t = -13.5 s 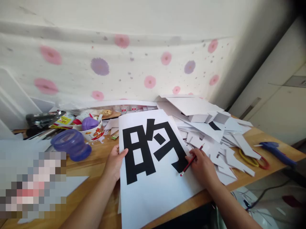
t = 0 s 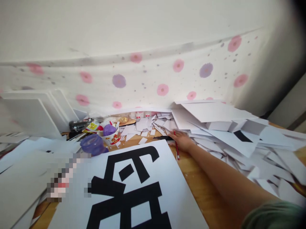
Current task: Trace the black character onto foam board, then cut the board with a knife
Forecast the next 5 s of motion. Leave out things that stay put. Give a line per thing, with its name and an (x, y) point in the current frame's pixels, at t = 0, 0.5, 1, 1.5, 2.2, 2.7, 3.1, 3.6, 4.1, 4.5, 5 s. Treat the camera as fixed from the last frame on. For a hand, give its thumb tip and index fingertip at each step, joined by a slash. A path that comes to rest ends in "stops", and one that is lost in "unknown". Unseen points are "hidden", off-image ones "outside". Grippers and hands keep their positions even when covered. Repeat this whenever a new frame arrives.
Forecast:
white sheet with black printed character: hidden hidden (142, 187) (147, 187) (148, 184) (151, 182) (152, 184) (151, 186) (152, 182) (152, 184) (150, 185)
red pencil: (176, 146) (184, 142) outside outside (216, 199) (223, 196) (223, 196) outside outside outside (193, 196)
right hand: (170, 144)/(168, 135) (166, 132)/(166, 130) (193, 222)/(180, 187) (193, 226)/(182, 219) (204, 189)/(205, 179) (213, 185)/(212, 180) (214, 185)/(212, 179) (184, 225)/(180, 218) outside/(176, 223) (181, 225)/(177, 214) (166, 188)/(168, 193)

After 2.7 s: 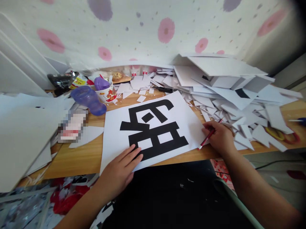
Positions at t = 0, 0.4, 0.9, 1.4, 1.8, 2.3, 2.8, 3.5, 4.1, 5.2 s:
red pencil: (209, 135) (209, 136) (186, 159) (184, 159) (186, 155) (189, 134) (185, 139) (185, 140) (187, 141) (189, 143)
left hand: (130, 168)/(143, 156) (134, 169)/(145, 160) (135, 172)/(146, 161) (145, 160)/(153, 140) (153, 148)/(157, 133) (153, 148)/(164, 130) (153, 148)/(164, 131) (153, 148)/(164, 134) (154, 147)/(163, 136) (154, 146)/(164, 133)
right hand: (204, 129)/(203, 126) (204, 129)/(203, 126) (177, 152)/(175, 148) (173, 156)/(171, 151) (175, 152)/(172, 146) (165, 131)/(166, 134) (163, 137)/(166, 139) (164, 137)/(166, 140) (165, 140)/(168, 144) (166, 141)/(169, 145)

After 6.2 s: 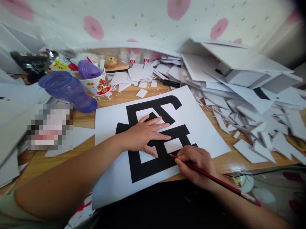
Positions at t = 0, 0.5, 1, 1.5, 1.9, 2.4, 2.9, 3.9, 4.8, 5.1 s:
red pencil: (214, 179) (219, 177) (225, 175) (230, 172) (230, 165) (220, 148) (219, 150) (228, 154) (204, 167) (202, 169)
right hand: (178, 159)/(182, 166) (181, 157)/(186, 164) (187, 154)/(189, 161) (192, 151)/(194, 159) (192, 148)/(197, 155) (187, 139)/(191, 144) (186, 139)/(190, 144) (191, 145)/(196, 152) (172, 149)/(175, 153) (171, 150)/(174, 154)

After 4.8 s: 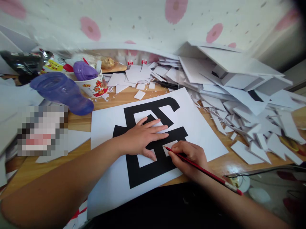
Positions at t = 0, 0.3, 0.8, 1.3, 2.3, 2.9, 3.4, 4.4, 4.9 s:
red pencil: (203, 170) (201, 173) (207, 173) (209, 169) (211, 164) (213, 163) (215, 158) (216, 157) (224, 152)
right hand: (171, 152)/(174, 156) (170, 153)/(173, 157) (175, 151)/(178, 156) (178, 148)/(180, 154) (180, 146)/(181, 152) (182, 145)/(183, 151) (182, 144)/(184, 150) (183, 142)/(186, 149) (188, 141)/(193, 146)

